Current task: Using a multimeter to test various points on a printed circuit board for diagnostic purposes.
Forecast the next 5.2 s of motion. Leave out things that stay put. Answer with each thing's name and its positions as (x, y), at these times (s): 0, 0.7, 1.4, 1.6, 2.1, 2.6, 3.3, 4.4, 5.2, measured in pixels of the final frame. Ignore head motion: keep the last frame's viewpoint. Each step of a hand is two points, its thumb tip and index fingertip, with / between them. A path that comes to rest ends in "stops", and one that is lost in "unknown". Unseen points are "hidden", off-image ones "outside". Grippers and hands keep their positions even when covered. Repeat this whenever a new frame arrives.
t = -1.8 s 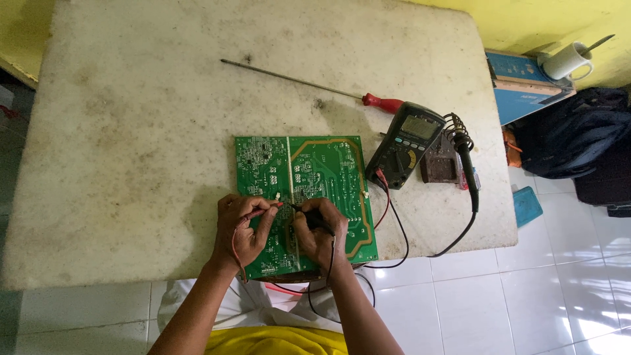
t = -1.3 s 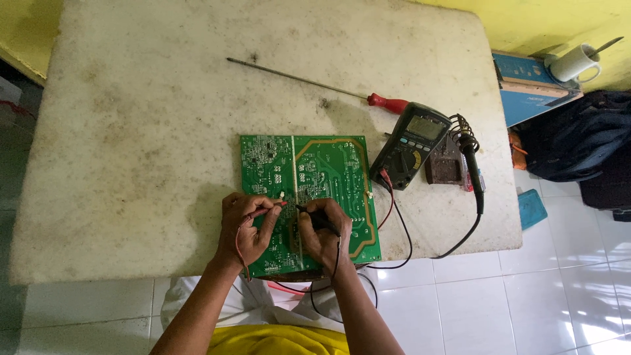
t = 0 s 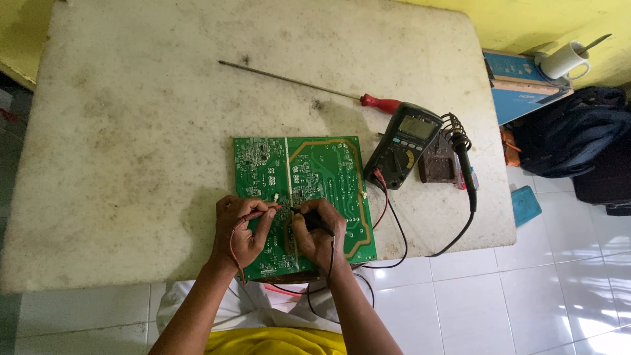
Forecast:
black multimeter probe: (312, 219) (312, 219) (313, 220) (313, 220) (313, 220) (312, 220) (312, 220) (308, 224) (301, 229)
right hand: (300, 212)/(303, 212) (300, 213)/(304, 212) (302, 214)/(304, 212) (301, 215)/(304, 212) (301, 214)/(304, 213) (301, 215)/(304, 213) (299, 215)/(303, 214) (297, 217)/(299, 218) (292, 224)/(295, 227)

